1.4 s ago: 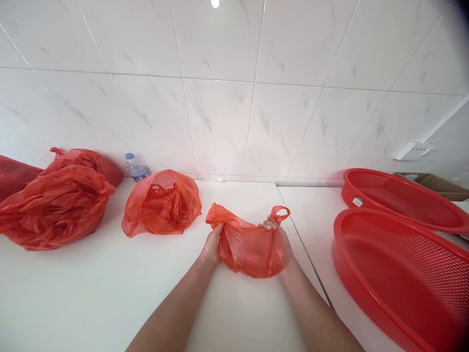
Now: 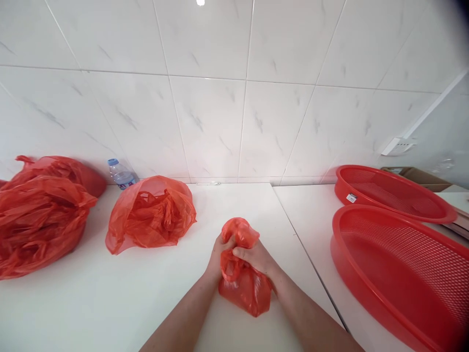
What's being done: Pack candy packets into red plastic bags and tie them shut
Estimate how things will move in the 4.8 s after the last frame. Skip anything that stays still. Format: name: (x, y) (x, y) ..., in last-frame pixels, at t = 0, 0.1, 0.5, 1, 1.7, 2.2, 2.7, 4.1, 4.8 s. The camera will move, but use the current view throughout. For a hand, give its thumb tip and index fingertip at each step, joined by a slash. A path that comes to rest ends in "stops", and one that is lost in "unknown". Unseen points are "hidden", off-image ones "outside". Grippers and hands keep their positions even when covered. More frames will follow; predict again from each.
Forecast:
red plastic bag: (244, 272) (246, 271) (251, 273) (248, 270) (254, 271) (256, 257) (252, 264) outside hidden
left hand: (237, 237)/(235, 243) (243, 241)/(240, 240) (243, 242)/(245, 243) (235, 235)/(228, 240) (247, 250)/(242, 253) (233, 252)/(229, 260) (239, 276)/(230, 247) outside (153, 244)/(160, 237)
right hand: (234, 247)/(232, 238) (240, 236)/(239, 244) (245, 230)/(249, 242) (253, 236)/(244, 228) (250, 239)/(245, 229) (273, 222)/(273, 221) (263, 226)/(261, 231) (235, 255)/(235, 256) (234, 253)/(235, 259)

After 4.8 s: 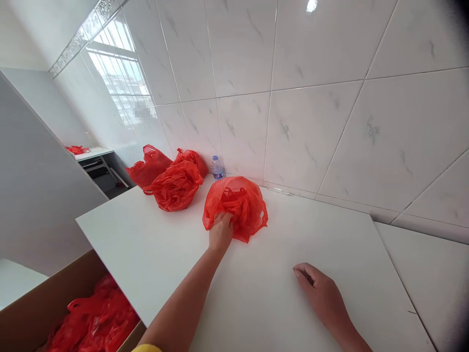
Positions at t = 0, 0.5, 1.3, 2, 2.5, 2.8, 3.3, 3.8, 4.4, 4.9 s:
red plastic bag: hidden hidden (286, 325) (319, 303) (329, 292) (321, 303) (303, 271) (299, 282) (319, 305) (318, 314)
red bag stuffed with spare bags: (236, 206) (241, 224) (242, 188) stops
left hand: (228, 223)/(233, 221) (236, 271)/(234, 278) (263, 288)/(272, 284) (302, 269)/(310, 249) (267, 259)/(282, 234) (275, 260)/(275, 261) (277, 257)/(268, 244) (258, 251)/(252, 239) (267, 272)/(267, 244) (307, 308)/(326, 301)
right hand: (297, 272)/(296, 279) (256, 235)/(251, 224) (299, 305)/(290, 288) (343, 290)/(335, 284) (417, 311)/(422, 288) (414, 335)/(390, 318) (349, 289)/(326, 272) (361, 328)/(365, 337) (355, 325)/(331, 312) unknown

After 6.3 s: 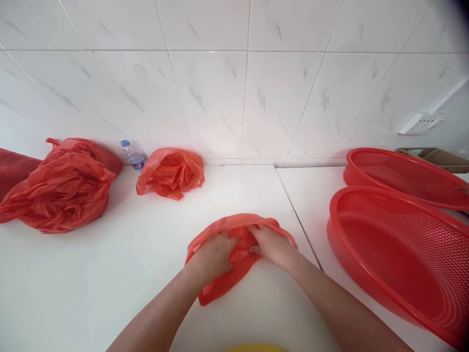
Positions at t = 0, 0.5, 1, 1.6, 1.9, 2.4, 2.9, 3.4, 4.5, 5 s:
red plastic bag: (238, 250) (246, 233) (253, 239) (247, 224) (246, 213) (239, 201) (242, 202) (247, 210) (250, 210) (244, 207)
left hand: (224, 261)/(232, 255) (233, 242)/(238, 239) (239, 245)/(253, 239) (220, 223)/(224, 210) (221, 210)/(219, 199) (215, 209)/(196, 194) (229, 224)/(228, 200) (215, 215)/(210, 196) (214, 213)/(209, 199) (212, 208)/(202, 197)
right hand: (255, 246)/(248, 235) (264, 246)/(257, 248) (251, 234)/(247, 208) (272, 234)/(266, 220) (272, 227)/(266, 220) (269, 233)/(261, 228) (262, 215)/(253, 208) (266, 222)/(265, 211) (252, 225)/(244, 218) (296, 241)/(284, 228)

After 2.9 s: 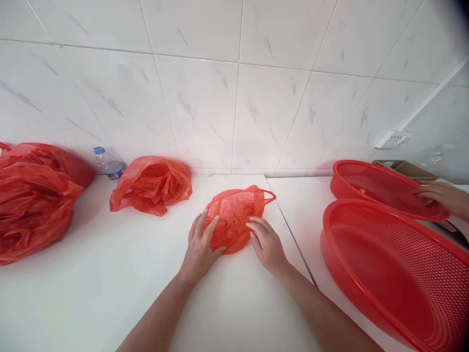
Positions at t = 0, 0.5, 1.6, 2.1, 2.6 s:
red plastic bag: (234, 219) (239, 226) (242, 227) (236, 226) (223, 219)
red plastic colander basket: (396, 269) (396, 269) (396, 269) (396, 269) (436, 284)
left hand: (220, 243)/(219, 218) (204, 234)/(198, 212) (202, 233)/(197, 216) (200, 227)/(188, 214) (199, 227)/(185, 214)
right hand: (255, 233)/(246, 224) (260, 240)/(258, 227) (244, 243)/(235, 236) (294, 266)/(281, 251) (364, 291)/(347, 259)

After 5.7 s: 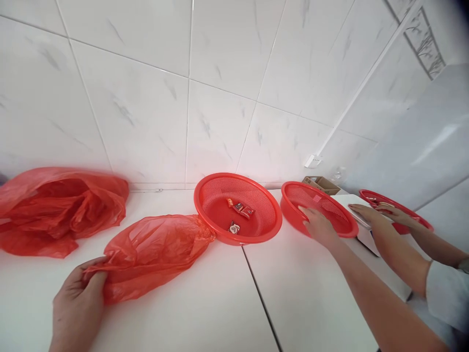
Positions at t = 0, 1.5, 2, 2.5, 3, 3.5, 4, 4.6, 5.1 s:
red plastic bag: (156, 254) (165, 259) (166, 259) (167, 259) (172, 259) (164, 264) (174, 255) (173, 256) (170, 254)
red plastic colander basket: (318, 210) (313, 201) stops
handful of candy packets: (240, 213) (281, 290) (282, 300) (285, 253) (283, 254) (185, 246) (178, 248) (178, 248) (158, 243)
left hand: (104, 272)/(106, 261) (120, 271)/(119, 256) unknown
right hand: (305, 219)/(298, 209) (310, 297)/(303, 280) (295, 317)/(286, 312) (286, 267)/(289, 260) (283, 267)/(286, 262) (190, 253)/(192, 250) unknown

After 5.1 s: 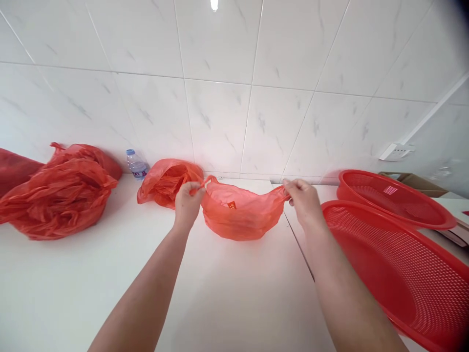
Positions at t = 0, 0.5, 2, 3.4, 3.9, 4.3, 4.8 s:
red plastic bag: (242, 212) (245, 210) (239, 228) (245, 238) (238, 236) (239, 237) (238, 242)
left hand: (204, 189)/(202, 189) (198, 167)/(195, 164) (226, 213)/(232, 211) (245, 224)/(246, 213) (228, 211)/(228, 206) (233, 216)/(237, 211) (235, 222)/(240, 220)
right hand: (284, 182)/(289, 194) (302, 168)/(300, 171) (256, 209)/(250, 210) (246, 210)/(241, 214) (254, 208)/(244, 212) (245, 218)/(241, 207) (241, 220)/(242, 220)

